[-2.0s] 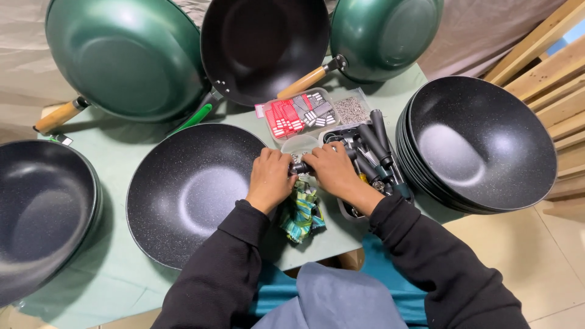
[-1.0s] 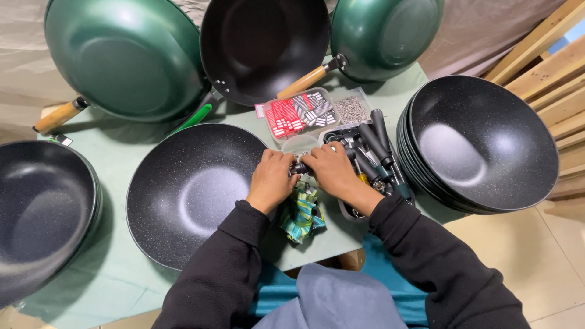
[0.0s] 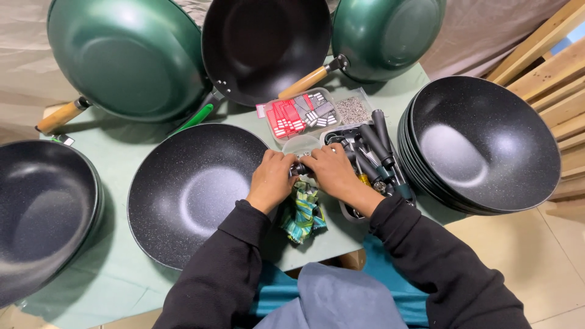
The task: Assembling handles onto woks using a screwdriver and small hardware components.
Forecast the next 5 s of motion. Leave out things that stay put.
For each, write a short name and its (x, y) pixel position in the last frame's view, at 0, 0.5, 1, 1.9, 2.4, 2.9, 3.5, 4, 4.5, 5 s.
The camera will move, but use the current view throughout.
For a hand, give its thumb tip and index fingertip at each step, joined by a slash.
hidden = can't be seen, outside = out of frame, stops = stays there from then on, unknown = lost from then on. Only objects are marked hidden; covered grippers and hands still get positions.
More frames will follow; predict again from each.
long metal eye bolt: hidden hidden hidden hidden hidden hidden hidden (373, 195) (353, 198) (334, 181)
dark green handle end cap: hidden hidden hidden hidden hidden hidden hidden hidden (358, 164) (338, 156)
left hand: (296, 179)/(294, 165) (294, 179)/(292, 165) (294, 180)/(290, 165) (302, 178)/(296, 164) (306, 178)/(302, 158) (341, 203)/(340, 190) (346, 205)/(344, 184) (357, 203)/(356, 185) (355, 199)/(357, 192) (338, 185)/(343, 180)
right hand: (310, 174)/(307, 163) (311, 174)/(308, 162) (306, 175)/(305, 164) (327, 159)/(325, 137) (359, 162)/(359, 158) (351, 198)/(348, 185) (346, 196)/(352, 192) (366, 172)/(376, 175) (354, 166)/(364, 171) (338, 149)/(336, 147)

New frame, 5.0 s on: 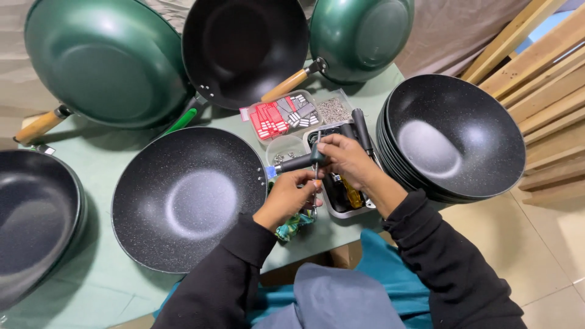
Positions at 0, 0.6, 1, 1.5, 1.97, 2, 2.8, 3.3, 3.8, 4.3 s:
long metal eye bolt: (316, 178) (278, 153) (241, 158) (234, 158) (231, 155) (228, 155) (236, 155) (250, 159) (247, 139) (224, 146)
dark green handle end cap: (319, 154) (302, 125) (288, 116) (274, 123) (276, 169) (276, 176) (287, 143) (284, 151) (281, 159) (278, 165)
left hand: (319, 181)/(324, 176) (262, 168)/(271, 167) (233, 166)/(243, 163) (230, 164)/(239, 161) (232, 163)/(234, 159) (231, 162)/(233, 159) (211, 162)/(216, 160) (236, 169)/(243, 163) (203, 148)/(205, 144) (219, 148)/(222, 138)
right hand: (318, 147)/(317, 146) (314, 116)/(310, 112) (283, 121)/(292, 105) (268, 130)/(274, 114) (258, 155)/(263, 162) (253, 163)/(261, 170) (267, 137)/(269, 136) (255, 147)/(253, 144) (284, 130)/(282, 134) (268, 146)/(264, 152)

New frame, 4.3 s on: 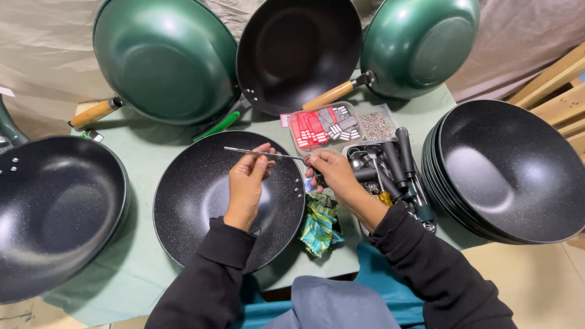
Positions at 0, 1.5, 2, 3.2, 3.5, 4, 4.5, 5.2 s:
black speckled wok: (229, 203) (229, 203) (229, 203) (229, 203) (229, 203) (229, 203) (226, 205) (213, 206)
black tubular handle grip: (362, 175) (362, 175) (362, 175) (362, 175) (362, 175) (362, 175) (348, 177) (329, 159)
long metal eye bolt: (268, 154) (294, 163) (293, 165) (301, 153) (302, 148) (326, 136) (354, 137) (375, 132)
dark green handle end cap: (319, 178) (339, 134) (333, 137) (290, 166) (296, 165) (326, 158) (376, 152) (395, 131)
left hand: (265, 155)/(268, 145) (272, 179)/(282, 175) (274, 181)/(281, 175) (281, 179)/(279, 166) (288, 180)/(288, 168) (314, 179)/(314, 168) (321, 192)/(321, 173) (309, 177)/(304, 162)
right hand: (311, 158)/(306, 163) (342, 132)/(343, 122) (338, 135)/(337, 124) (289, 172)/(291, 155) (291, 173)/(291, 152) (320, 165)/(318, 144) (368, 158)/(363, 139) (391, 136)/(386, 132)

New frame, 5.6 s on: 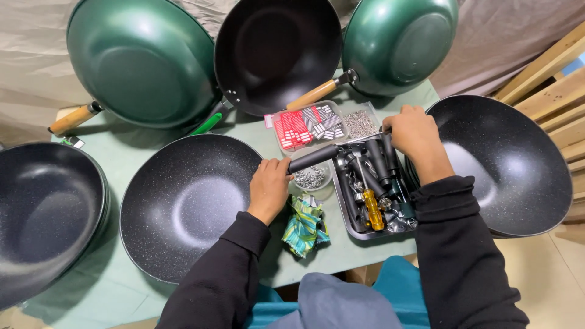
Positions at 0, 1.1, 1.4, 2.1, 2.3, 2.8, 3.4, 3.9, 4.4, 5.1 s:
dark green handle end cap: (391, 132) (346, 150) (346, 148) (346, 151) (347, 149) (349, 147) (345, 150) stops
right hand: (394, 131)/(389, 135) (349, 160)/(340, 145) (346, 160)/(340, 144) (347, 163)/(340, 147) (348, 157)/(344, 142) (351, 155)/(344, 142) (347, 159)/(341, 145) (343, 161)/(335, 146) (343, 165)/(336, 144) (341, 160)/(339, 146)

